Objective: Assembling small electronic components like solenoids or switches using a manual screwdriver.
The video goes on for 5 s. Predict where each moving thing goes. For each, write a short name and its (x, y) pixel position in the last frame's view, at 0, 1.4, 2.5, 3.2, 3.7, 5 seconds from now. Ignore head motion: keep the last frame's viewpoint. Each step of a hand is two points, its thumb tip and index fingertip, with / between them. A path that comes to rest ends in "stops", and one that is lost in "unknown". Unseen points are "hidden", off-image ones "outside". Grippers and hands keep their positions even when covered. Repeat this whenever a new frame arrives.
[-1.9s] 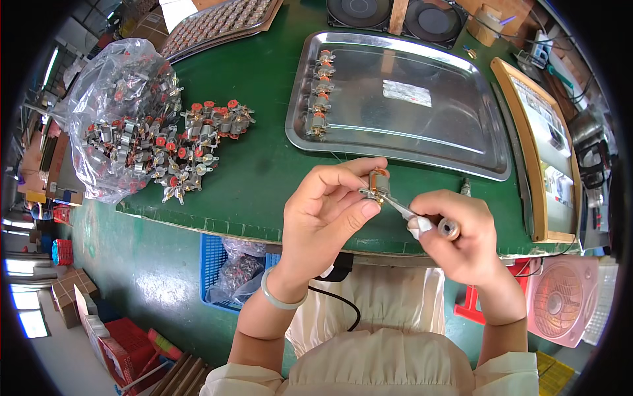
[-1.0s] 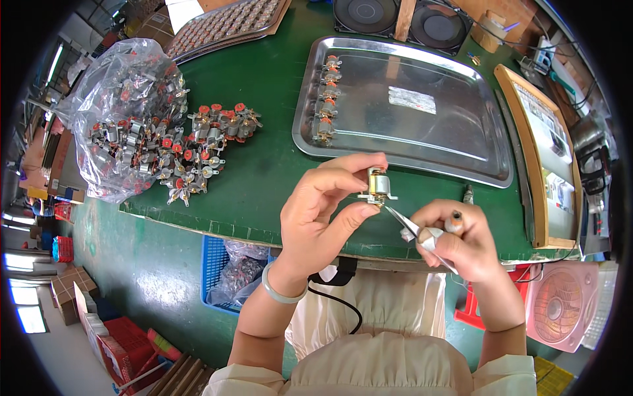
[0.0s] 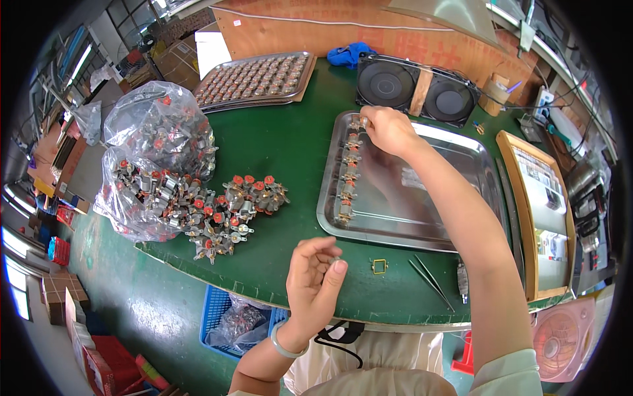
orange-handled screwdriver: hidden (302, 260) hidden hidden (445, 289) (407, 309)
small metal solenoid with red cap: (364, 122) (353, 130) stops
chain of clinging solenoids: (253, 196) (255, 220) (290, 236) (301, 248) (304, 245) (304, 283)
left hand: (343, 265)/(330, 238) (240, 241)/(231, 218) (296, 270)/(284, 255) (289, 228)/(278, 204) (276, 232)/(277, 212) (226, 252)/(217, 235)
right hand: (370, 123)/(367, 120) (305, 254)/(275, 240) unknown

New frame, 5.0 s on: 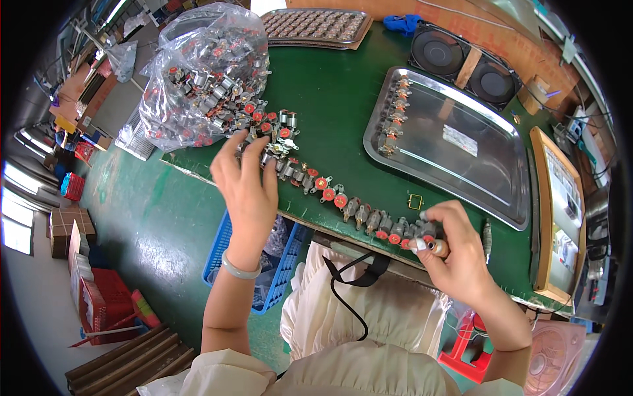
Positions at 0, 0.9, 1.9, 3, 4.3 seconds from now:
orange-handled screwdriver: (438, 247) (433, 279) (466, 262) (456, 244) (450, 206)
small metal solenoid with red cap: (428, 232) (420, 262) (450, 247) (413, 214) (418, 200)
chain of clinging solenoids: (341, 201) (338, 212) (329, 202) (324, 196) (324, 196)
left hand: (265, 161)/(262, 139) (389, 264)/(409, 251) (407, 264)/(421, 238) (411, 225)/(415, 200) (402, 201)/(415, 178)
right hand: (418, 249)/(432, 217) (417, 274)/(433, 249) (438, 261)/(458, 236) (428, 242)/(436, 219) (427, 214)/(431, 206)

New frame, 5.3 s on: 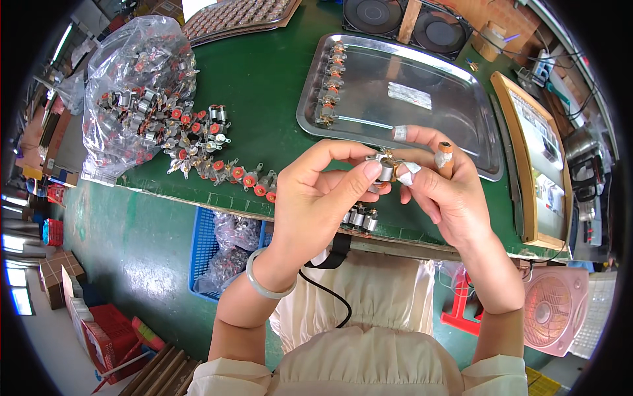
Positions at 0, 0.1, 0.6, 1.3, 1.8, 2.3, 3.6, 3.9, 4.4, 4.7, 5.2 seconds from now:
orange-handled screwdriver: (444, 161) (445, 162) (451, 167) (459, 182) (471, 242) (435, 239) (431, 235) (427, 242) (492, 205) (488, 200) (480, 190)
small metal solenoid with red cap: (384, 169) (385, 169) (392, 170) (397, 171) (391, 191) (392, 182) (397, 193) (399, 192) (435, 229) (436, 223) (435, 223)
small yellow square coil frame: (394, 169) (394, 169) (398, 172) (399, 172) (391, 190) (391, 183) (391, 190) (393, 191) hidden hidden hidden
left hand: (374, 168)/(375, 155) (376, 165)/(376, 153) (385, 165)/(384, 154) (393, 176)/(387, 155) (384, 196)/(376, 148) (380, 186)/(378, 153) (391, 208)/(378, 166) (391, 203)/(380, 162) (429, 238)/(438, 214) stops
right hand: (408, 168)/(400, 134) (410, 170)/(402, 137) (415, 170)/(413, 137) (418, 180)/(429, 146) (498, 255)/(467, 220) (434, 249)/(442, 216) (463, 223)/(429, 235) (454, 224)/(422, 249) (496, 220)/(515, 169) (489, 209)/(504, 161) (488, 190)/(496, 151)

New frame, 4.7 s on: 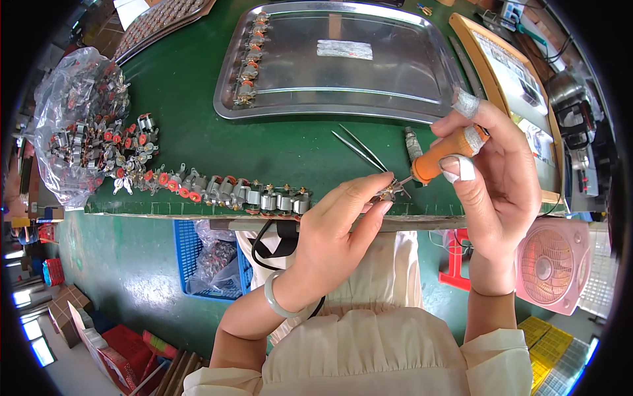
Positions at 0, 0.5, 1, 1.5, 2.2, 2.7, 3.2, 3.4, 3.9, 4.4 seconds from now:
orange-handled screwdriver: (443, 156) (434, 144) (434, 141) (432, 143) (426, 139) (423, 137) (435, 146) (434, 154) (460, 197) (458, 190)
small yellow square coil frame: hidden hidden hidden hidden hidden hidden hidden hidden (383, 190) (394, 199)
left hand: (384, 206)/(386, 178) (383, 205)/(386, 176) (382, 204)/(385, 174) (383, 203)/(387, 176) (384, 201)/(387, 174) (386, 200)/(387, 174) (386, 201)/(388, 177) (382, 202)/(385, 176) (365, 184)/(380, 155) (370, 188)/(390, 166)
right hand: (447, 169)/(461, 99) (445, 143)/(450, 90) (446, 138)/(449, 86) (435, 139)/(439, 87) (433, 134)/(428, 78) (432, 138)/(429, 78) (430, 155)/(428, 104) (413, 141)/(445, 141) (426, 194)/(417, 175) (424, 179)/(411, 167)

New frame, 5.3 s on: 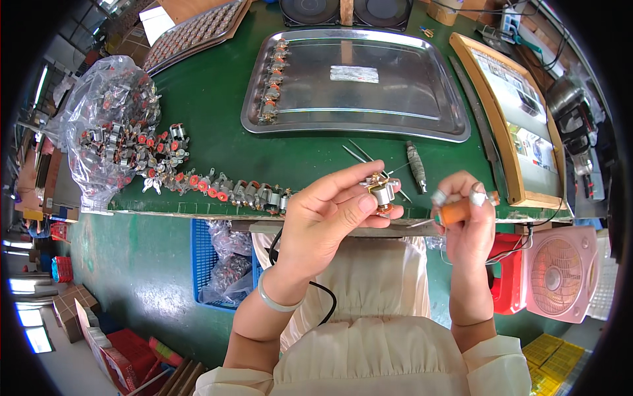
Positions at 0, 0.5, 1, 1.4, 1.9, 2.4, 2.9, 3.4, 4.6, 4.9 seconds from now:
orange-handled screwdriver: (456, 211) (407, 223) (398, 217) (397, 231) (413, 203) (403, 204) (404, 186) (424, 192) (404, 188) (386, 180)
metal tweezers: (362, 156) (362, 156) (362, 156) (362, 156) (362, 156) (362, 156) (362, 156) (382, 165) (364, 197) (357, 175)
small metal solenoid with red cap: (382, 193) (341, 164) (342, 163) (352, 171) (364, 179) (357, 176) (303, 164) (313, 156) (309, 154) (299, 148)
small yellow square coil frame: (383, 194) (342, 164) (343, 164) (353, 171) (363, 181) (356, 178) (335, 168) (311, 157) (308, 155) (298, 150)
left hand: (370, 195)/(374, 160) (324, 168)/(332, 138) (328, 171)/(329, 139) (341, 179)/(340, 142) (343, 180)/(351, 165) (339, 184)/(338, 171) (289, 170)/(293, 155) (298, 163)/(302, 158) (314, 178)/(294, 154) (308, 172)/(287, 144)
right hand: (471, 185)/(438, 182) (396, 230)/(405, 206) (402, 221)/(384, 205) (406, 204)/(383, 228) (377, 203)/(375, 179) (365, 199)/(370, 178) (373, 179)/(376, 145) (383, 188)/(385, 160) (366, 204)/(360, 197) (376, 178)/(372, 156)

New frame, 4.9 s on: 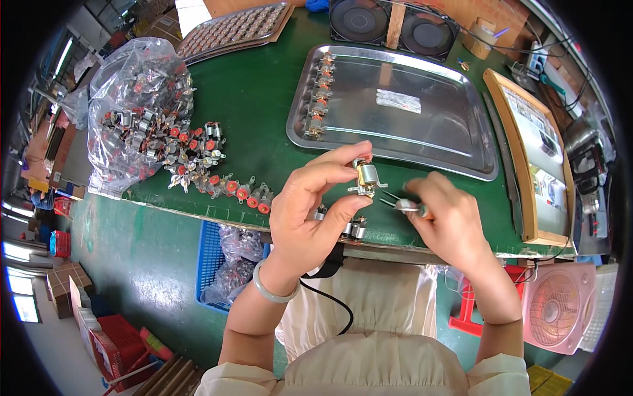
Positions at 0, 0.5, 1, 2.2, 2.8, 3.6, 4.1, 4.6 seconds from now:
orange-handled screwdriver: (423, 211) (425, 209) (413, 207) (370, 126) (354, 129) (419, 183) (415, 199) (432, 177)
metal tweezers: (398, 203) hidden hidden (413, 207) stops
small metal solenoid with red cap: (367, 177) (372, 179) (362, 176) (337, 129) (337, 131) (341, 127) stops
small metal solenoid with red cap: (358, 230) (358, 230) (358, 230) (368, 202) (376, 189) (366, 167) (380, 173) (391, 166)
left hand: (366, 200)/(353, 170) (377, 206)/(354, 179) (369, 207)/(344, 177) (363, 219)/(368, 183) (367, 204)/(375, 167) (369, 184)/(359, 141) (377, 191)/(381, 157) (378, 173)/(379, 146)
right hand: (414, 208)/(414, 187) (397, 208)/(398, 192) (390, 204)/(391, 183) (362, 135)/(358, 122) (352, 135)/(348, 122) (385, 188)/(395, 156) (399, 191)/(403, 169) (408, 185)/(410, 167)

